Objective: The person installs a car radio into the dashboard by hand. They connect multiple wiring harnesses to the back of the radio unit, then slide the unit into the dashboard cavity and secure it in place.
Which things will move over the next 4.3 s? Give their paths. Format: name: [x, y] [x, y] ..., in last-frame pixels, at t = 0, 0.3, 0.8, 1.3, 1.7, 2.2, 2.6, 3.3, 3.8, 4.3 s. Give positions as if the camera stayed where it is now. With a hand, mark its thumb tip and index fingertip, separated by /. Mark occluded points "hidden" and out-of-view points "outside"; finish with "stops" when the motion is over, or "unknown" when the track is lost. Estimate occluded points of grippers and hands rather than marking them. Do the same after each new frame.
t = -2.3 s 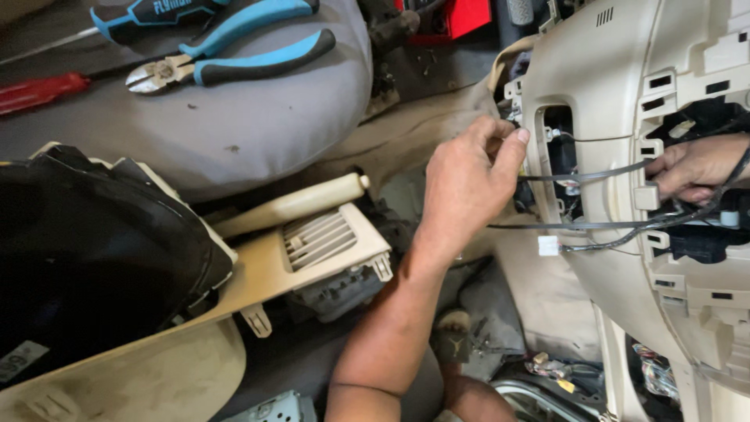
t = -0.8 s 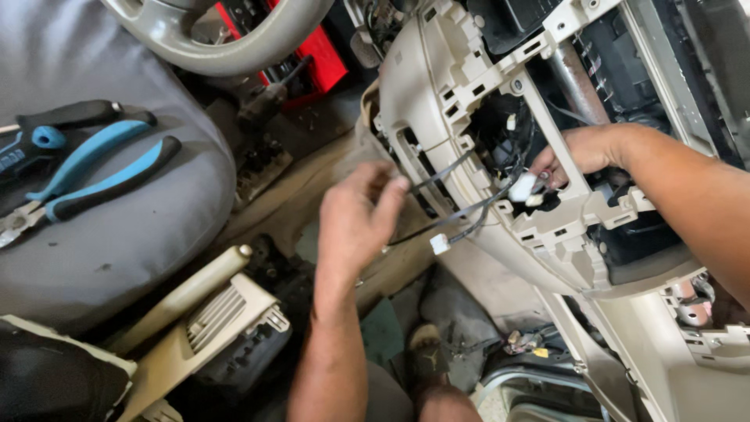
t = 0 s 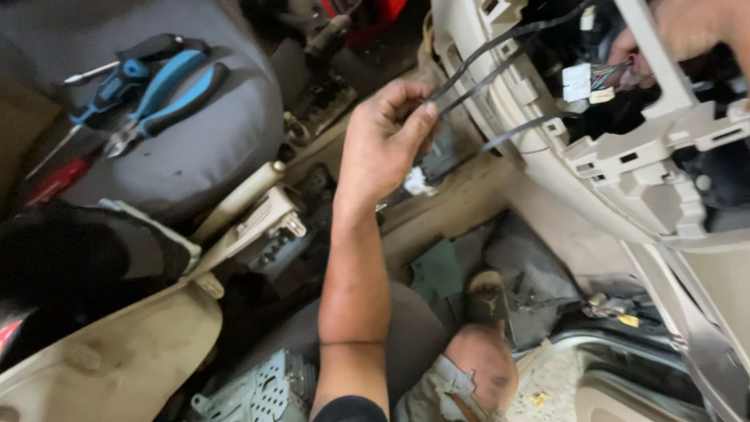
black cable with small white plug: [475, 59] [456, 50] [472, 82] [485, 83] [505, 90] stops
multicolored wiring harness with white connectors: [588, 82] [577, 75] [574, 69] [570, 71] [575, 77] [543, 70] [540, 87] [534, 130] [547, 123] [545, 129]
left hand: [432, 109]/[432, 99] [409, 92]/[405, 86] [339, 61]/[401, 68] [439, 125]/[434, 87] [445, 122]/[447, 95] [526, 145]/[526, 112] [594, 71]/[622, 30] [529, 149]/[538, 111] [537, 155]/[543, 112] [531, 159]/[541, 113]
right hand: [630, 94]/[615, 84] [615, 92]/[602, 82] [625, 80]/[605, 75] [619, 84]/[601, 77] [615, 77]/[598, 83] [604, 68]/[582, 72] [599, 58]/[583, 62] outside/[656, 3] outside outside

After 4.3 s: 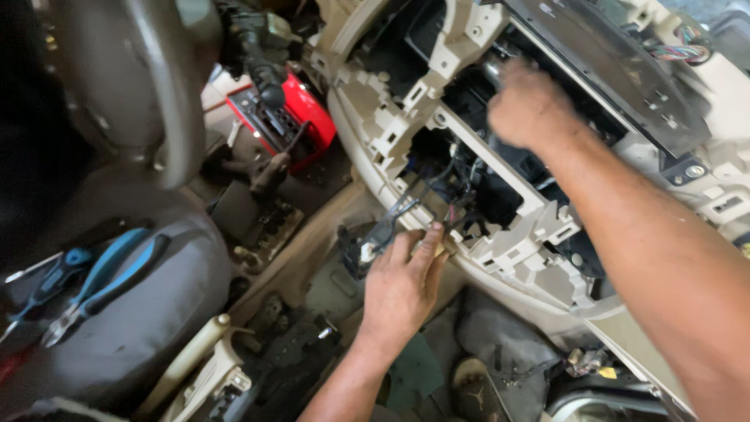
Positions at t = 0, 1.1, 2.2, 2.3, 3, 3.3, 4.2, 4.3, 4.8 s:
multicolored wiring harness with white connectors: [445, 234] [434, 242] [438, 248] [440, 249] [444, 241] [445, 242] [437, 256] stops
left hand: [443, 259]/[437, 224] [428, 272]/[428, 230] [440, 275]/[433, 236] [441, 272]/[436, 234] [451, 273]/[443, 233] [453, 278]/[446, 237] [442, 287]/[438, 246] [442, 289]/[437, 249] [448, 289]/[438, 250]
right hand: [497, 97]/[508, 81] [562, 280]/[540, 216] [541, 267]/[540, 240] [532, 251]/[530, 232] [492, 194]/[512, 207] [477, 223]/[480, 227] [464, 219]/[474, 220] [465, 214]/[476, 215] [472, 195]/[473, 195]

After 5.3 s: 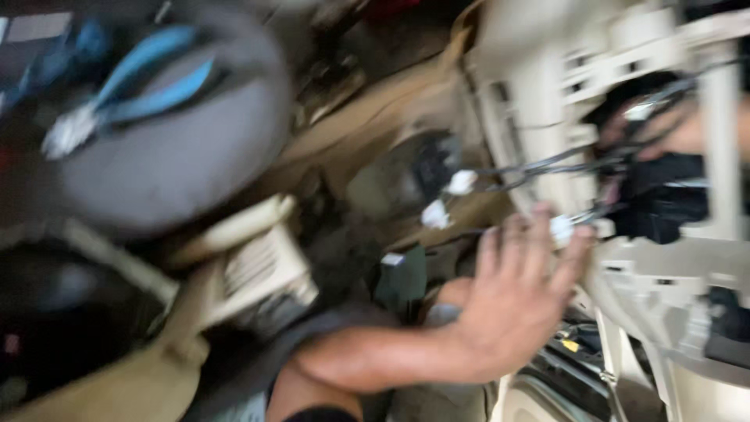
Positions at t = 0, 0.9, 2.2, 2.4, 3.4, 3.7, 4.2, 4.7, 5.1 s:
multicolored wiring harness with white connectors: [567, 227] [589, 217] [593, 217] [596, 218] [603, 229] [609, 234] [594, 228] stops
black harness with wide white connector: hidden hidden [705, 234] [739, 226] stops
left hand: [555, 283]/[579, 223] [565, 292]/[584, 233] [566, 278]/[584, 229] [577, 283]/[592, 238] [540, 257]/[572, 240] [543, 250]/[582, 234] [550, 266]/[549, 224] outside [251, 417]/[141, 375]
right hand: [635, 162]/[630, 148] [660, 139]/[664, 142] [748, 222]/[740, 174] outside [707, 177]/[695, 117] outside outside outside outside

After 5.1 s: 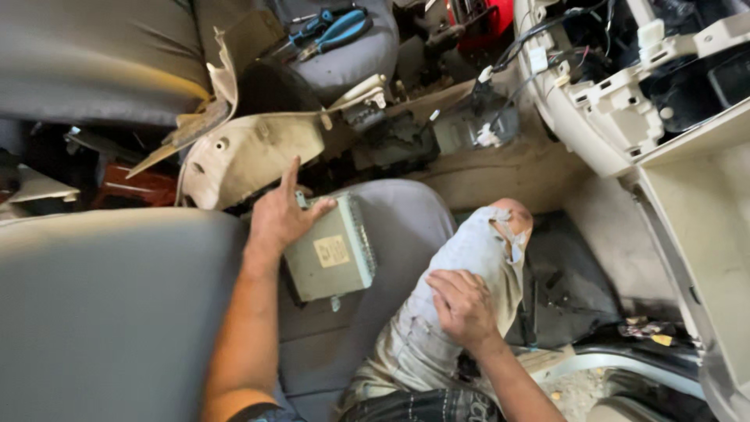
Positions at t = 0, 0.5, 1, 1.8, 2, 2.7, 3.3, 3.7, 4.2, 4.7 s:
silver car radio unit: [328, 249] [319, 265] [327, 267] outside outside [496, 25] [509, 92] [515, 89] [523, 90] [522, 78]
left hand: [336, 206]/[295, 159] [345, 266]/[317, 232] [337, 287]/[328, 238] [529, 289]/[570, 9] [609, 16]/outside [439, 36]/[478, 22] [447, 59]/[491, 46] [454, 57]/[495, 48] [472, 65]/[507, 61] [471, 56]/[511, 52]
right hand: [436, 295]/[430, 280] [342, 308]/[363, 227] [350, 310]/[369, 229] outside outside [650, 13]/[623, 4] outside outside outside outside

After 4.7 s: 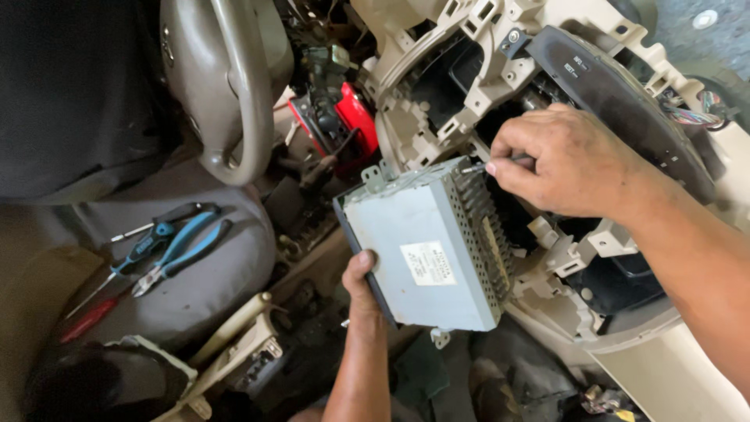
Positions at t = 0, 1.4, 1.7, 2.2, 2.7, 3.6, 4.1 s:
silver car radio unit: [422, 246] [423, 244] [425, 242] [425, 241] [429, 245] [425, 245] [406, 247]
thin black antenna cable: [478, 169] [479, 158] [470, 157] [466, 156] [478, 160] [500, 163] [500, 163]
black harness with wide white connector: [541, 231] [541, 231] [541, 231] [541, 231] [541, 231] [529, 228] [502, 221]
left hand: [366, 255]/[400, 221] [374, 252]/[390, 235] [374, 254]/[393, 238] [373, 251]/[395, 233] [383, 253]/[386, 233] [369, 249]/[391, 232] [355, 253]/[379, 226]
right hand: [491, 171]/[502, 163] [484, 166]/[482, 158] [472, 152]/[480, 154] [472, 158]/[489, 159] [481, 165]/[490, 163] [537, 239]/[538, 224] [499, 237]/[483, 210]

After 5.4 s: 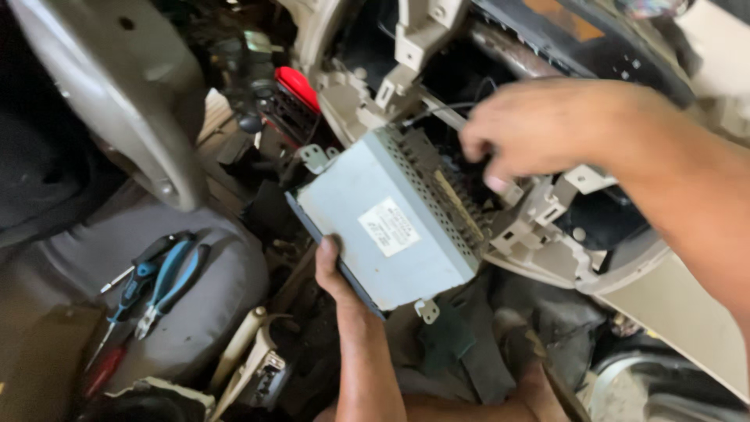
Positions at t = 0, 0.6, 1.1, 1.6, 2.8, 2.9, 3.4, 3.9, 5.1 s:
silver car radio unit: [387, 223] [384, 219] [386, 223] [386, 220] [386, 211] [390, 207] [387, 209] [389, 210] [392, 205]
black harness with wide white connector: [506, 188] [446, 171] [448, 176] [449, 183] [446, 166] hidden hidden hidden hidden
right hand: [491, 187]/[473, 165] [453, 179]/[442, 155] [459, 180]/[458, 161] [456, 193]/[449, 172] [435, 160]/[437, 149] [449, 163]/[445, 148] [487, 198]/[500, 181] [486, 192]/[492, 182] [500, 183]/[489, 187]

